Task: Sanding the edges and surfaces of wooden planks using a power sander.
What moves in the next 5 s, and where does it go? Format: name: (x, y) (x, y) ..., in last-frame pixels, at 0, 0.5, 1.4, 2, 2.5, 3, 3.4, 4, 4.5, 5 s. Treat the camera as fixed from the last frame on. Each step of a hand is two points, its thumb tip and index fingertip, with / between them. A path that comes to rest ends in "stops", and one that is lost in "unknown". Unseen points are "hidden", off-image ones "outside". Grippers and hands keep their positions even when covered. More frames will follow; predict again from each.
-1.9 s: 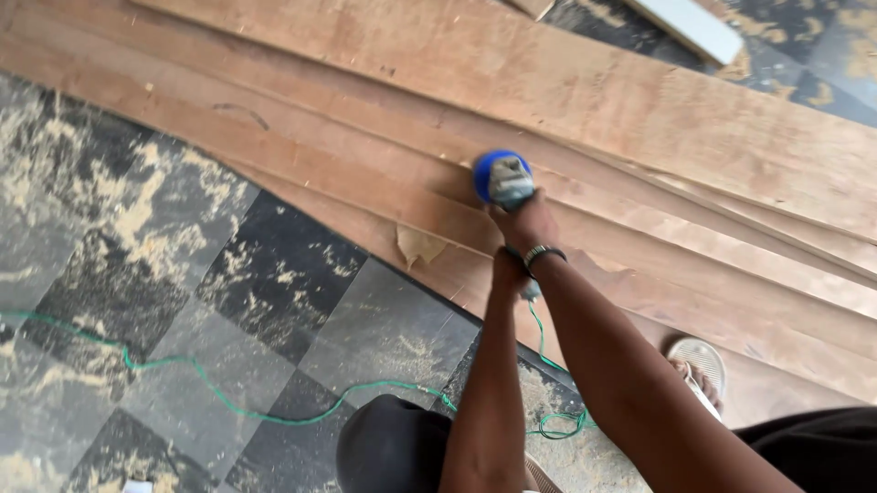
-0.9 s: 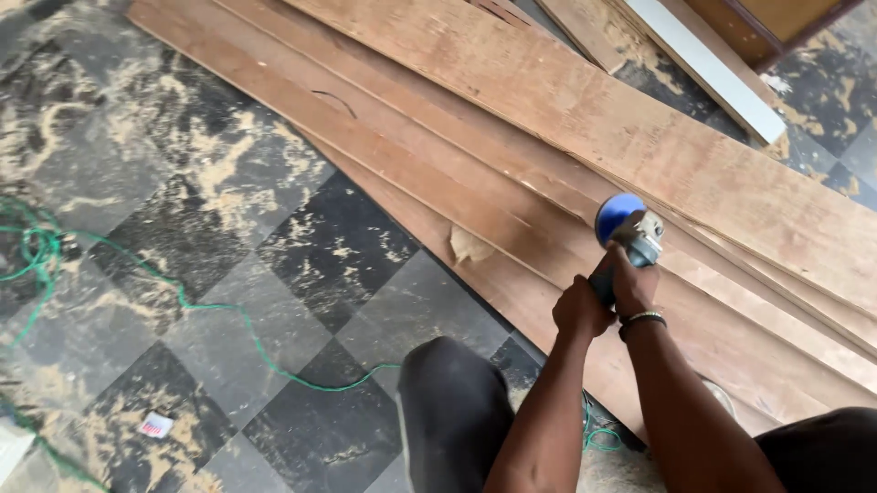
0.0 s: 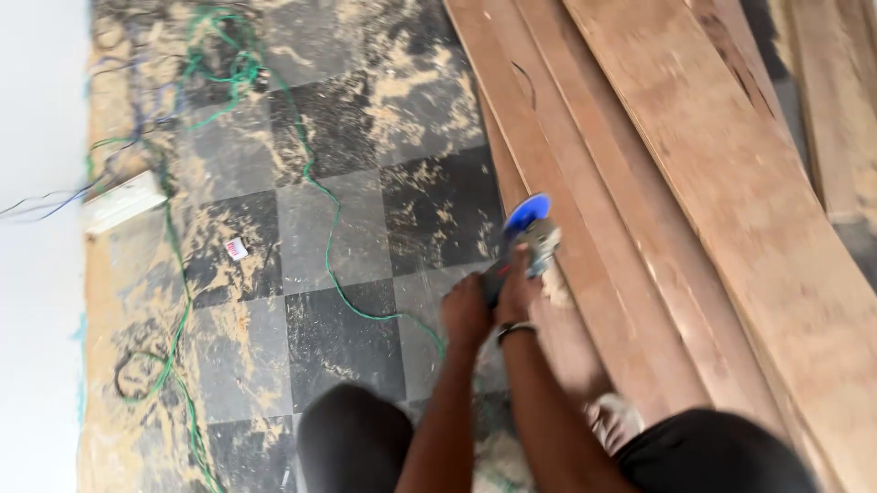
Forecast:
angle grinder sander with blue disc: (525, 246) (498, 215) (670, 217) (613, 185) (597, 191) (608, 199) (598, 198) (598, 201) (613, 198) (628, 187)
left hand: (493, 296)/(479, 282) (461, 267)/(449, 242) (686, 282)/(658, 278) (658, 238)/(639, 237) (615, 237)/(616, 233) (653, 254)/(628, 250) (635, 251)/(618, 247) (637, 254)/(617, 254) (641, 264)/(618, 256) (658, 246)/(642, 246)
right hand: (522, 247)/(519, 250) (494, 207)/(494, 205) (649, 217)/(664, 230) (588, 197)/(626, 206) (577, 203)/(610, 206) (588, 212)/(619, 219) (577, 210)/(608, 216) (578, 215)/(609, 220) (590, 211)/(619, 223) (606, 199)/(636, 207)

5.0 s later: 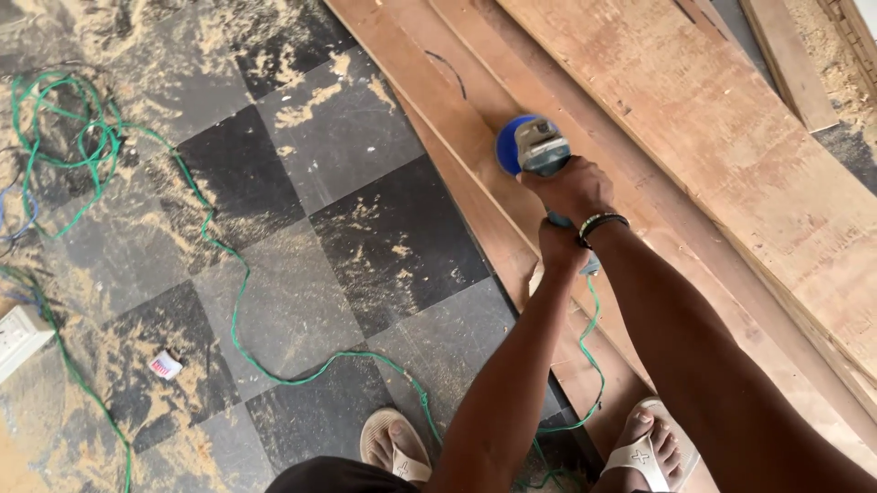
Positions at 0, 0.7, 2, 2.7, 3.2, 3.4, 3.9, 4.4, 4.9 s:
angle grinder sander with blue disc: (544, 157) (554, 142) (592, 151) (596, 144) (570, 150) (543, 139) (484, 137) (449, 114) (431, 93)
left hand: (592, 216)/(575, 218) (595, 214)/(571, 206) (620, 226)/(601, 227) (618, 221)/(602, 221) (618, 223)/(591, 224) (583, 208)/(554, 208) (505, 209)/(484, 208) (489, 184)/(458, 184) (482, 146)/(441, 148)
right hand: (519, 182)/(557, 181) (528, 162)/(563, 168) (563, 168)/(602, 176) (567, 163)/(597, 172) (547, 180)/(579, 182) (527, 170)/(563, 154) (466, 171)/(511, 154) (437, 133)/(463, 140) (417, 123)/(443, 124)

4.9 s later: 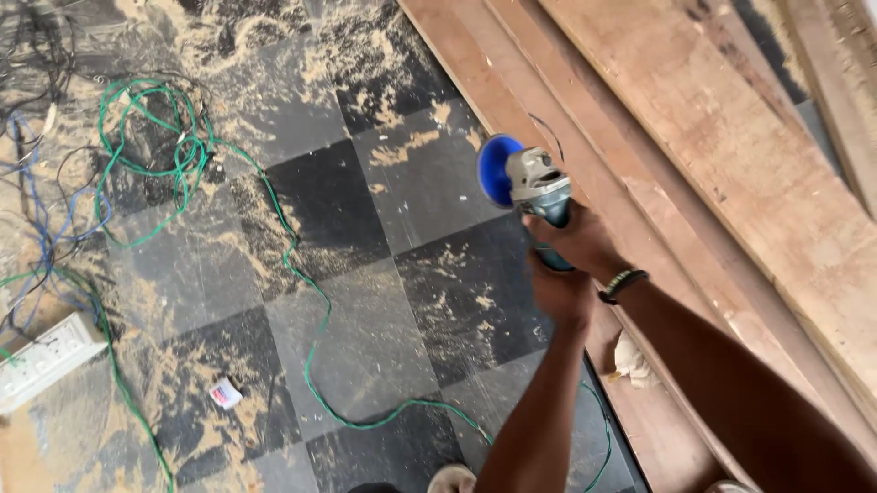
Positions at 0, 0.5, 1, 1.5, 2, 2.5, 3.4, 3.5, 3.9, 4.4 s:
angle grinder sander with blue disc: (537, 189) (634, 167) (433, 191) (382, 145) (478, 118) (526, 147) (531, 144) (533, 142) (546, 143) (544, 147)
left hand: (587, 248)/(538, 241) (599, 234)/(580, 216) (404, 246)/(390, 231) (406, 209)/(360, 194) (498, 184)/(487, 178) (552, 210)/(539, 202) (533, 201)/(538, 198) (542, 203)/(541, 198) (566, 214)/(554, 201) (562, 217)/(549, 208)
right hand: (527, 219)/(542, 218) (615, 181)/(613, 189) (430, 196)/(425, 199) (372, 161)/(374, 176) (467, 133)/(502, 142) (503, 152)/(529, 169) (511, 142)/(541, 159) (511, 141)/(542, 160) (525, 143)/(554, 160) (521, 151)/(549, 169)

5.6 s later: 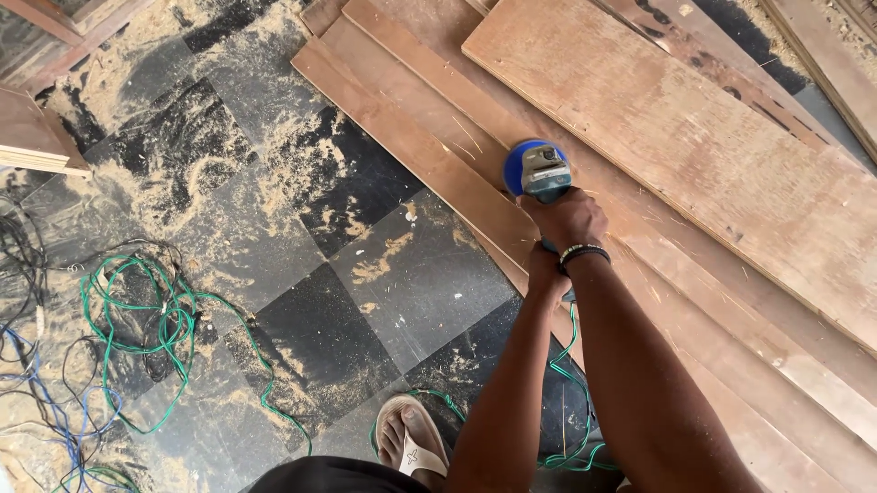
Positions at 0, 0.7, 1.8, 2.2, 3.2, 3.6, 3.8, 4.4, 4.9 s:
angle grinder sander with blue disc: (545, 181) (563, 185) (552, 173) (552, 188) (486, 179) (480, 169) (500, 142) (494, 154) (502, 157)
left hand: (584, 251)/(562, 239) (594, 259)/(576, 247) (587, 249)/(566, 240) (593, 252)/(564, 252) (537, 226)/(525, 222) (506, 208)/(520, 189) (493, 196)/(508, 184) (525, 211)/(529, 206) (523, 219)/(531, 212)
right hand: (520, 203)/(557, 209) (535, 205)/(570, 215) (525, 197)/(562, 207) (527, 210)/(563, 220) (463, 202)/(508, 178) (467, 188)/(507, 161) (484, 168)/(524, 154) (469, 162)/(511, 148) (475, 166)/(522, 153)

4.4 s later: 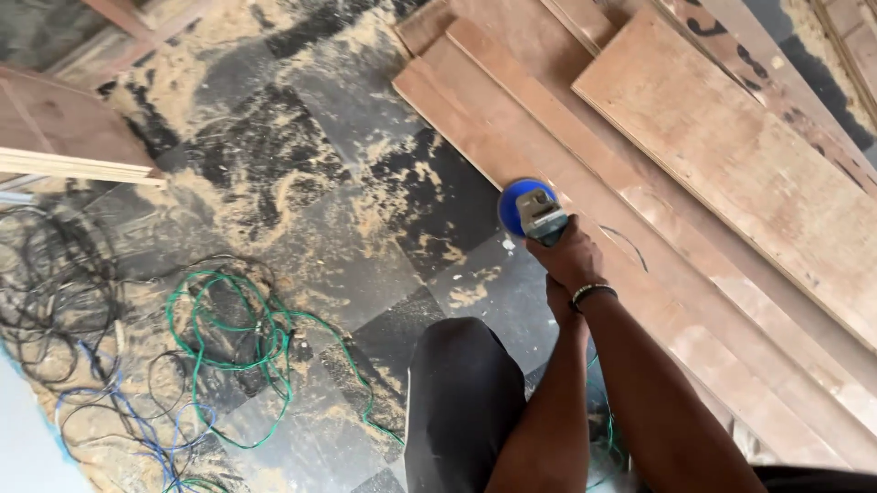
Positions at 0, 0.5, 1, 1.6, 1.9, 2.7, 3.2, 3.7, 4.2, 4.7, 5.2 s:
angle grinder sander with blue disc: (541, 222) (547, 223) (558, 200) (556, 185) (542, 185) (540, 183) (529, 180) (538, 184) (540, 181) (535, 180) (533, 154)
left hand: (564, 273)/(567, 266) (557, 274)/(566, 269) (588, 267)/(562, 259) (575, 257)/(551, 246) (558, 236)/(558, 233) (555, 235)/(555, 231) (545, 236)/(548, 231) (562, 240)/(552, 239) (571, 238)/(555, 237) (567, 241)/(548, 237) (565, 216)/(542, 220)
right hand: (527, 243)/(565, 227) (532, 247)/(574, 231) (537, 218)/(582, 208) (534, 194)/(577, 191) (527, 195)/(565, 190) (523, 192)/(558, 188) (514, 192)/(551, 185) (519, 195)/(558, 189) (522, 194)/(562, 187) (514, 194)/(555, 185) (510, 167)/(554, 160)

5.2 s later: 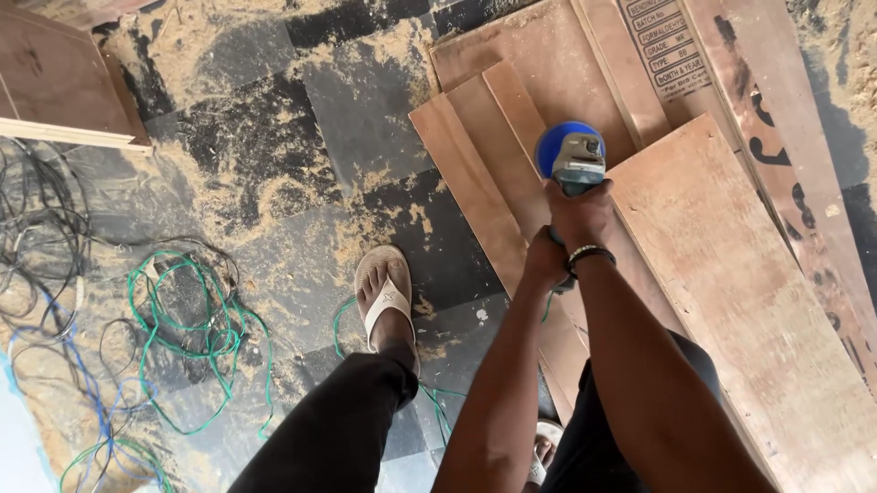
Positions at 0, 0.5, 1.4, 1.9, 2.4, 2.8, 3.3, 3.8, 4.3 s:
angle grinder sander with blue disc: (577, 167) (565, 143) (549, 135) (560, 146) (557, 152) (565, 140) (602, 180) (514, 195) (525, 190)
left hand: (585, 244)/(560, 235) (586, 224)/(556, 214) (576, 211)/(555, 203) (580, 229)/(558, 216) (579, 232)/(552, 222) (586, 221)/(562, 215) (614, 262)/(581, 249) (556, 250)/(548, 240) (530, 250)/(539, 237)
right hand: (545, 184)/(597, 187) (534, 162)/(585, 157) (519, 158)/(572, 150) (528, 167)/(582, 162) (526, 177)/(580, 173) (528, 164)/(586, 158) (567, 200)/(620, 198) (496, 231)/(544, 200) (498, 223)/(559, 194)

